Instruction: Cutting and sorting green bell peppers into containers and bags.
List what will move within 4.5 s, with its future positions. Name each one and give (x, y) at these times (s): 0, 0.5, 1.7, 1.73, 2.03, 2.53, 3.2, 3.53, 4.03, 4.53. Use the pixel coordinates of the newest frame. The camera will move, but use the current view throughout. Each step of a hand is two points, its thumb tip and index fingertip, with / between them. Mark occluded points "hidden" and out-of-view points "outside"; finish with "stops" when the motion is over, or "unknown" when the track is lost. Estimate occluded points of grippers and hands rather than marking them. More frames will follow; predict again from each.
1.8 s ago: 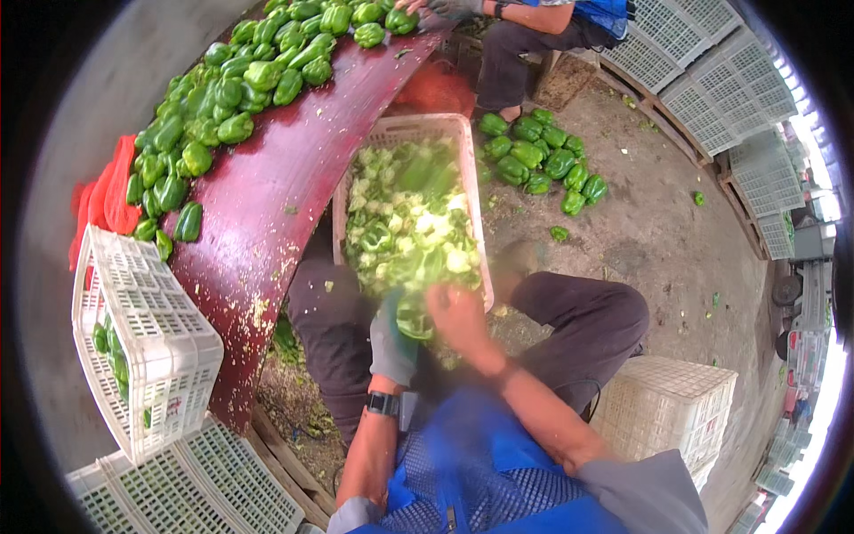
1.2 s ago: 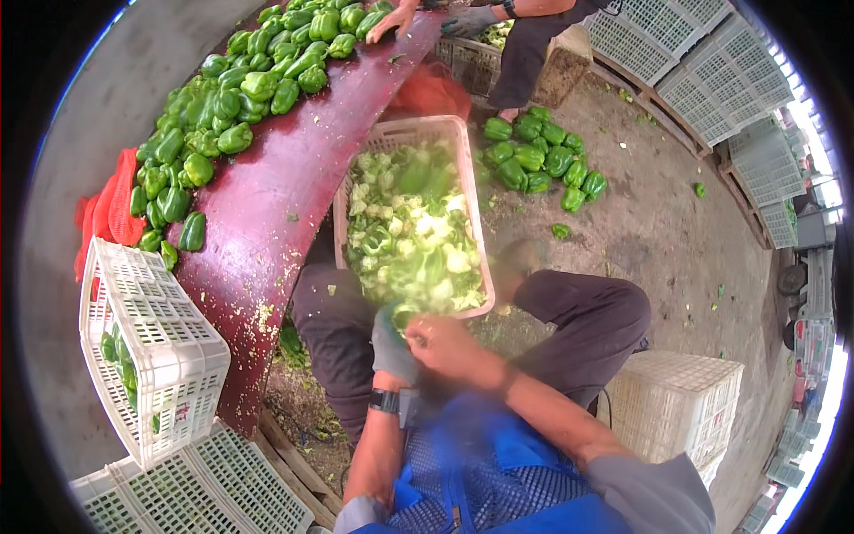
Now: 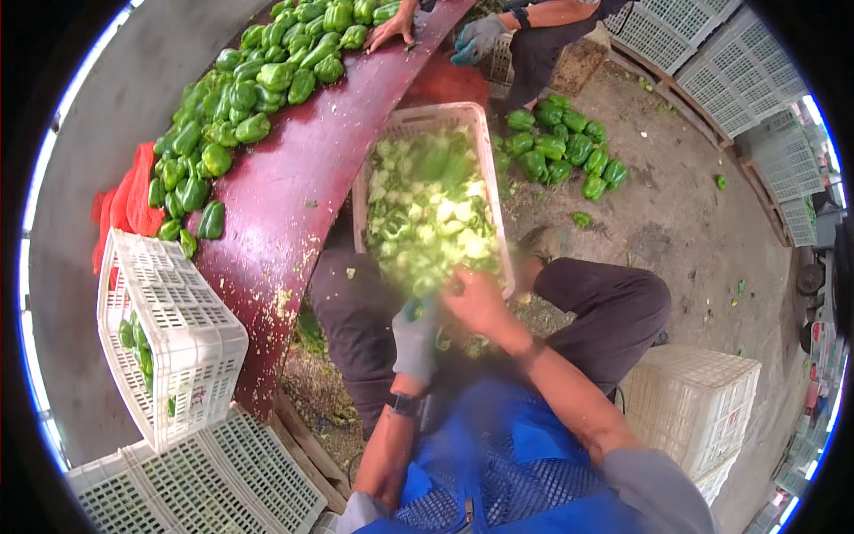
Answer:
small knife with orange handle: hidden hidden hidden hidden (439, 153) hidden hidden hidden hidden (461, 259)
green bell pepper: (422, 306) (424, 316) (127, 324) (127, 327) hidden hidden hidden hidden hidden hidden
green bell pepper: (432, 163) (432, 163) (432, 163) (432, 163) (433, 174) (420, 266) (424, 292) (429, 290) (421, 299) (428, 312)
left hand: (435, 299)/(436, 295) (438, 313)/(437, 311) (117, 340)/(97, 330) (115, 340)/(94, 330) (258, 297)/(238, 270) (389, 260)/(412, 246) (410, 293)/(426, 282) (404, 290)/(410, 275) (420, 296)/(419, 287) (445, 318)/(435, 289)
right hand: (445, 291)/(452, 286) (448, 306)/(451, 292) (428, 166)/(440, 165) (424, 164)/(436, 161) (430, 182)/(438, 163) (427, 276)/(426, 239) (442, 318)/(443, 276) (441, 318)/(453, 271) (434, 323)/(434, 280) (454, 276)/(463, 292)

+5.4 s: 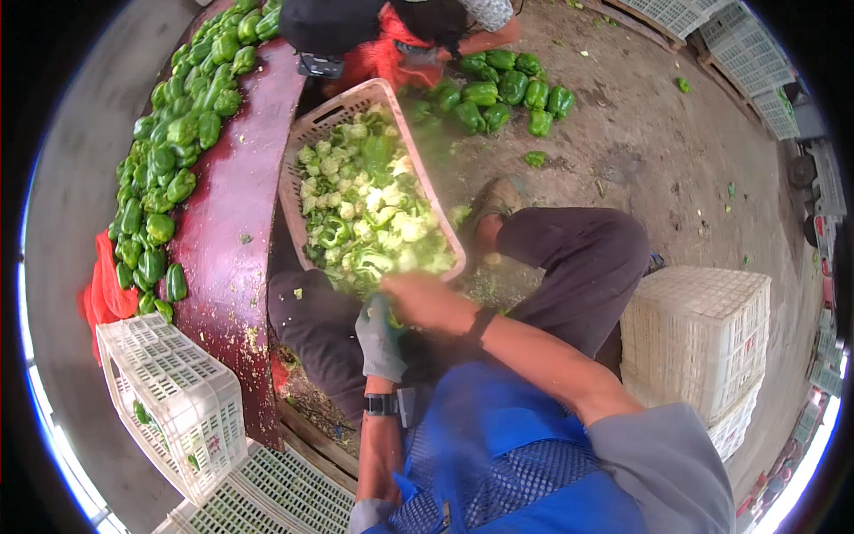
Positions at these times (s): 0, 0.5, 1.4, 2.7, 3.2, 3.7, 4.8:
small knife with orange handle: (398, 243) (392, 244) hidden hidden hidden hidden (390, 287)
green bell pepper: (391, 312) (378, 312) (370, 303) (359, 329) (380, 326) (376, 328) (382, 316)
left hand: (386, 301)/(386, 295) (395, 306)/(375, 288) (367, 297)/(354, 279) (370, 317)/(350, 291) (363, 310)/(369, 296) (390, 313)/(374, 292) (371, 303)/(365, 289)
right hand: (395, 303)/(390, 292) (391, 270)/(391, 287) (392, 264)/(402, 268) (364, 324)/(366, 307) (379, 317)/(384, 311) (384, 311)/(389, 308) (392, 315)/(396, 316)

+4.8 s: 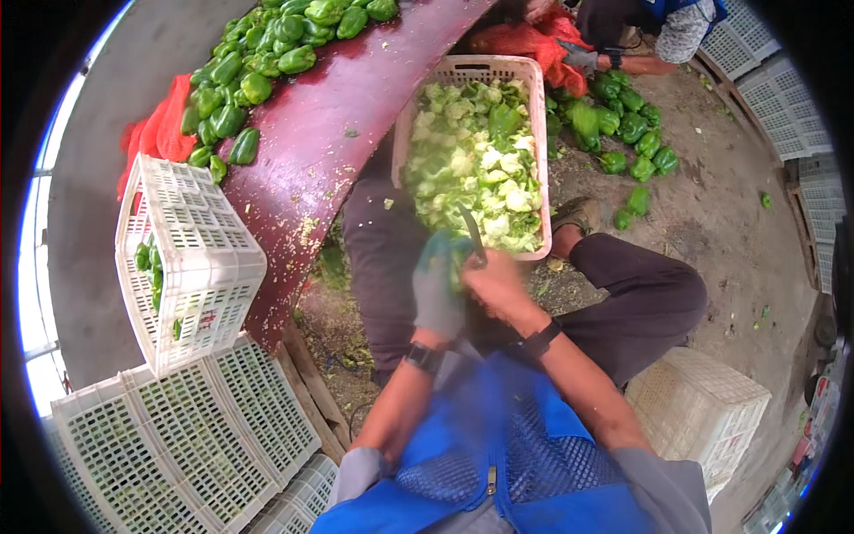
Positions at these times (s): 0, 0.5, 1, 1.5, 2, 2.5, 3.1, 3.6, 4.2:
small knife with orange handle: (475, 240) (494, 226) (515, 211) (519, 218) (511, 220) (514, 238) (508, 233) (457, 245) hidden
green bell pepper: (458, 263) (468, 257) (431, 236) (126, 288) hidden hidden hidden hidden hidden
green bell pepper: hidden hidden hidden hidden hidden hidden hidden (307, 324) (413, 257)
left hand: (453, 246)/(449, 232) (479, 268)/(458, 229) (439, 242)/(431, 221) (138, 272)/(100, 283) (347, 294)/(339, 288) (361, 296)/(358, 287) (364, 304)/(359, 290) (319, 321)/(293, 311) (407, 278)/(409, 245)
right hand: (464, 267)/(467, 270) (465, 265)/(470, 263) (501, 228)/(514, 236) (511, 237)/(517, 230) (504, 246)/(508, 248) (503, 265)/(506, 267) (498, 258)/(502, 260) (450, 253)/(457, 244) (410, 298)/(416, 274)

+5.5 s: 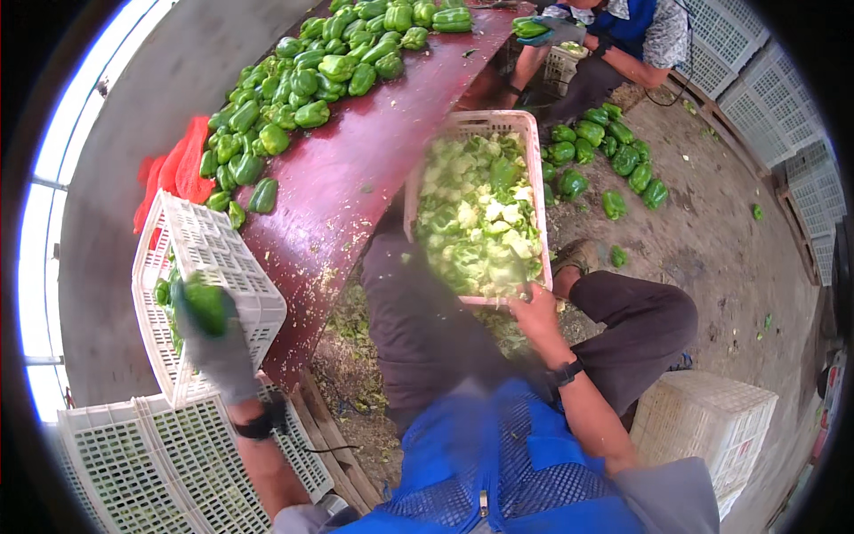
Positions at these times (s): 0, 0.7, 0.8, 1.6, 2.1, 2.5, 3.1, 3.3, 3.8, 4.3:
small knife with orange handle: (523, 284) (505, 274) (504, 260) (495, 273) stops
left hand: (221, 294)/(180, 280) (311, 318)/(291, 294) (309, 316)/(289, 295) (320, 305)/(304, 287) (322, 325)/(307, 298) (333, 312)/(315, 292) (176, 171)/(169, 146) (176, 163)/(153, 155) (200, 190)/(199, 189) (171, 188)/(157, 187)
right hand: (508, 299)/(513, 291) (504, 299)/(513, 274) (499, 287)/(513, 255) (431, 135)/(443, 131) (384, 120)/(385, 108) (372, 130)/(374, 114) (378, 131)/(379, 107) (382, 135)/(382, 110) (389, 134)/(388, 110) (391, 134)/(392, 110)

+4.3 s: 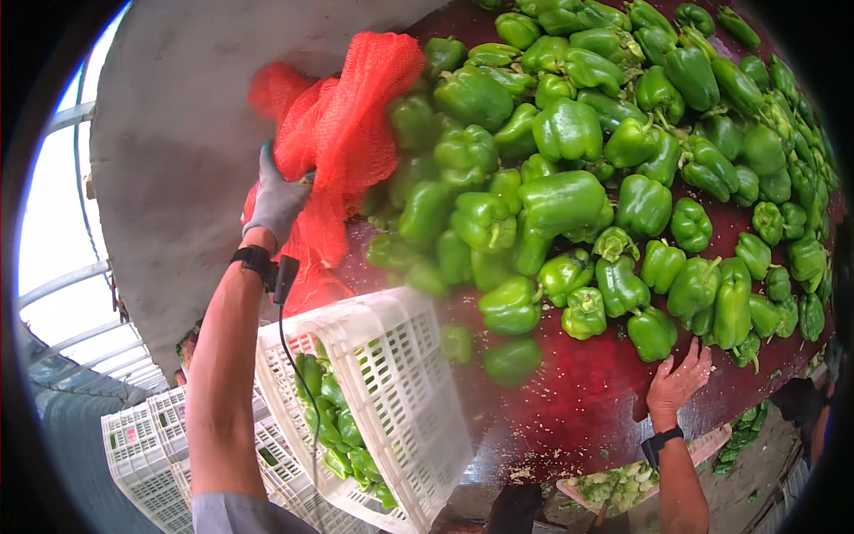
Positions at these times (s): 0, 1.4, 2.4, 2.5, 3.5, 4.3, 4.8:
red mesh bag: (340, 140) (784, 365) stops
red mesh bag: hidden (344, 126) (359, 104) (360, 103) (472, 216) (588, 407) (628, 521)
left hand: (321, 173)/(287, 143) (663, 368)/(673, 312) (411, 126)/(389, 109) (412, 125)/(390, 109) (519, 260)/(523, 245) (621, 394)/(629, 369) outside
right hand: (673, 357)/(698, 338) (666, 348)/(690, 335) (660, 370)/(689, 348) (659, 370)/(688, 348) (657, 352)/(687, 332) (663, 350)/(692, 328) (659, 345)/(689, 323)

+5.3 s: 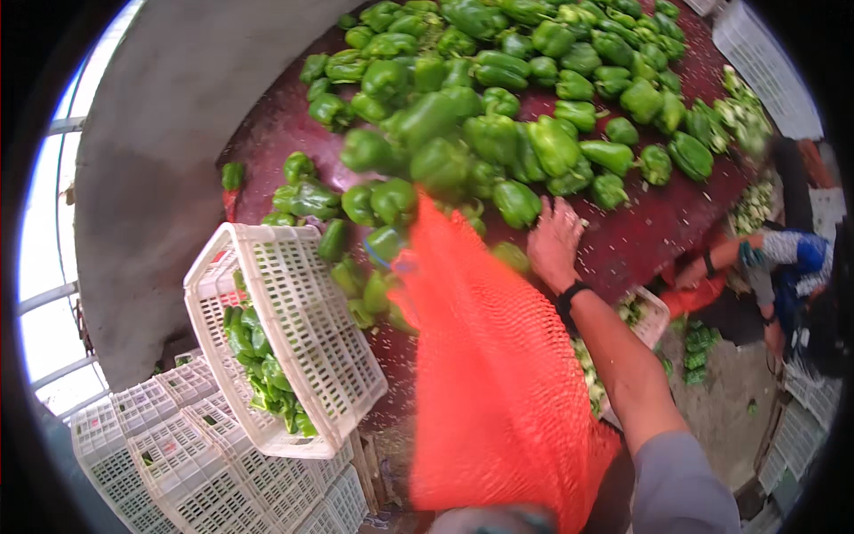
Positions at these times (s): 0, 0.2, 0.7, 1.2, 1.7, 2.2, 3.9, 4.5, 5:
red mesh bag: (494, 380) (524, 377) (584, 434) (696, 402) (677, 328) (676, 337) stops
left hand: outside (567, 521)/(588, 505) (563, 533)/(584, 521) (485, 456)/(490, 439) (508, 432)/(510, 412) (399, 290)/(366, 271) (416, 301)/(396, 283) (462, 321)/(442, 297) (468, 305)/(455, 275)
right hand: (539, 229)/(550, 200) (556, 240)/(563, 236) (615, 452)/(619, 407) (702, 407)/(707, 393) (686, 338)/(710, 329) (552, 331)/(575, 303) unknown

